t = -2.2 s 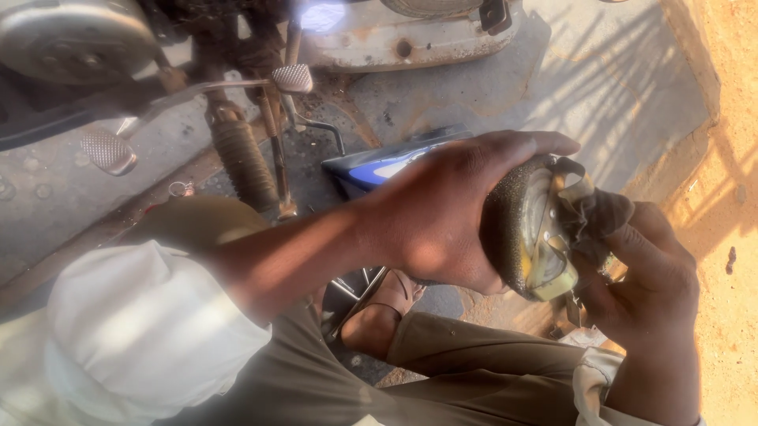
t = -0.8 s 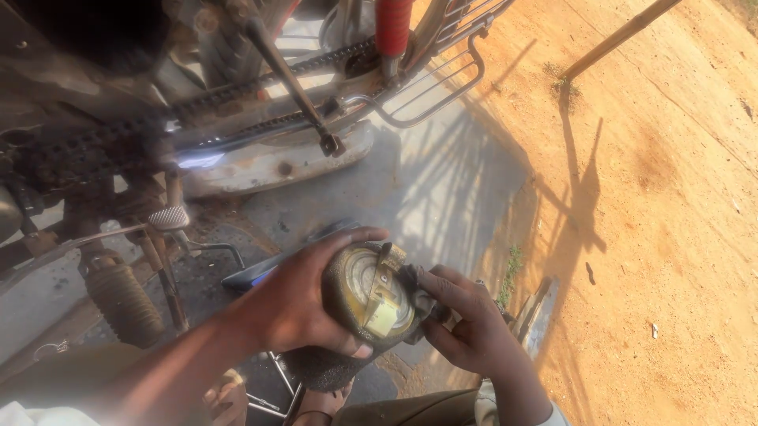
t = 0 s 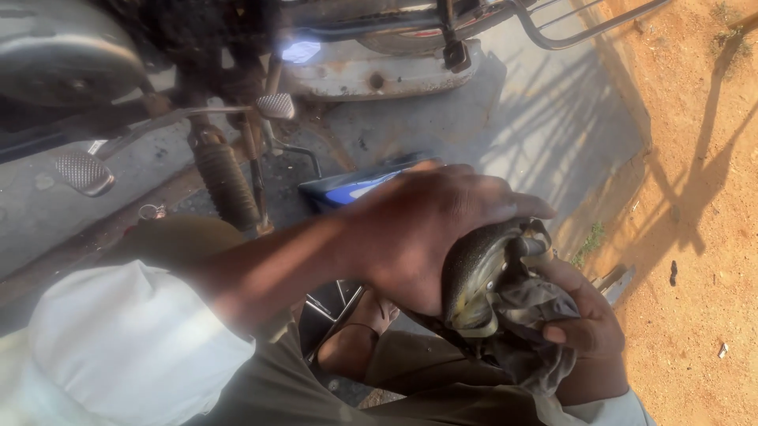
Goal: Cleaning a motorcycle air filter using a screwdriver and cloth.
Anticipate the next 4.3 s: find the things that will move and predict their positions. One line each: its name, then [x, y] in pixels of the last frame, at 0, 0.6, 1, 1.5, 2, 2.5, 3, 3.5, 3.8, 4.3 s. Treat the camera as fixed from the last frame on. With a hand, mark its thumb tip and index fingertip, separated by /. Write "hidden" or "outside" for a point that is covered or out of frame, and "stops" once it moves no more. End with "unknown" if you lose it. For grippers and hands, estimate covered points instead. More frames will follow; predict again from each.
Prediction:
cylindrical foam air filter: [474, 266] [468, 242] [477, 262] [456, 234] [421, 211] [440, 225] [468, 218] [461, 216] [460, 215] [446, 200]
dark dirty cloth rag: [521, 329] [504, 243] [522, 315] [508, 328] [498, 277] [498, 280] [489, 318] [479, 292] [472, 316] [472, 306]
left hand: [467, 323]/[544, 212] [457, 291]/[483, 177] [466, 320]/[523, 189] [472, 270]/[540, 228] [432, 244]/[512, 183] [450, 278]/[506, 169] [504, 272]/[516, 137] [483, 254]/[486, 149] [479, 265]/[500, 143] [469, 248]/[522, 139]
right hand: [552, 334]/[521, 258] [464, 273]/[500, 238] [539, 313]/[489, 235] [545, 258]/[506, 245] [529, 231]/[533, 234] [496, 274]/[510, 222] [521, 335]/[503, 276] [482, 295]/[483, 244] [480, 333]/[468, 280] [502, 262]/[483, 248]

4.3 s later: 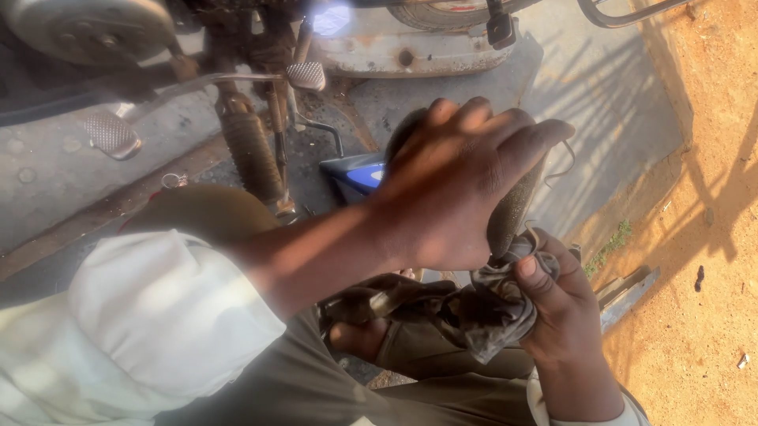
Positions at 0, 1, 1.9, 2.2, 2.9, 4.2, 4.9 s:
cylindrical foam air filter: [474, 189] [487, 179] [473, 160] [506, 189] [501, 216] [557, 229] [541, 132]
dark dirty cloth rag: [491, 302] [492, 265] [554, 245] [549, 230] [533, 273] [551, 295] [579, 241]
left hand: [494, 241]/[567, 126] [510, 237]/[511, 106] [479, 195]/[584, 96] [508, 246]/[569, 111] [502, 274]/[558, 146] [520, 304]/[656, 192] [584, 113]/[548, 68]
right hand: [527, 258]/[507, 242] [513, 281]/[513, 209] [596, 253]/[574, 203] [516, 253]/[569, 187] [519, 295]/[532, 225] [517, 307]/[572, 265] [610, 239]/[606, 203]

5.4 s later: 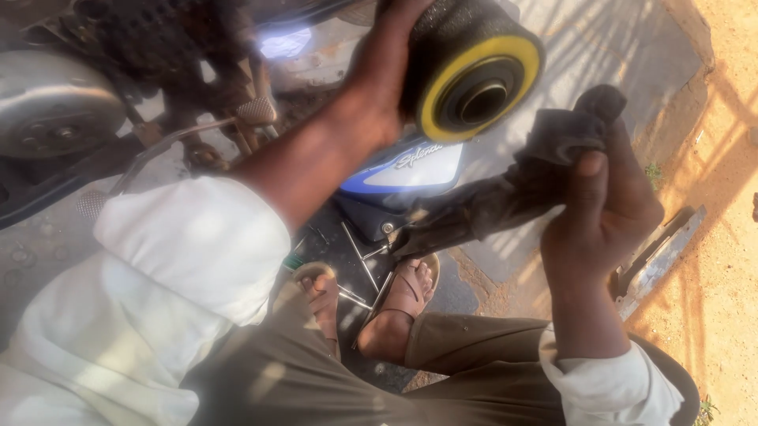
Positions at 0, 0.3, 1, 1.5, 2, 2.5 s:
cylindrical foam air filter: [468, 65] [466, 72] [457, 62] [467, 119] [444, 92] [444, 105]
dark dirty cloth rag: [533, 172] [471, 172] [453, 195] [527, 141] [497, 188] [470, 201]
left hand: outside/[483, 19] [452, 21]/[453, 21] [449, 13]/[442, 3] [493, 106]/[463, 47] [466, 69]/[433, 14] [468, 88]/[443, 34]
right hand: [592, 145]/[592, 105] [497, 130]/[519, 146] [478, 141]/[457, 146] [562, 125]/[560, 108] [513, 129]/[520, 97] [512, 121]/[512, 83]

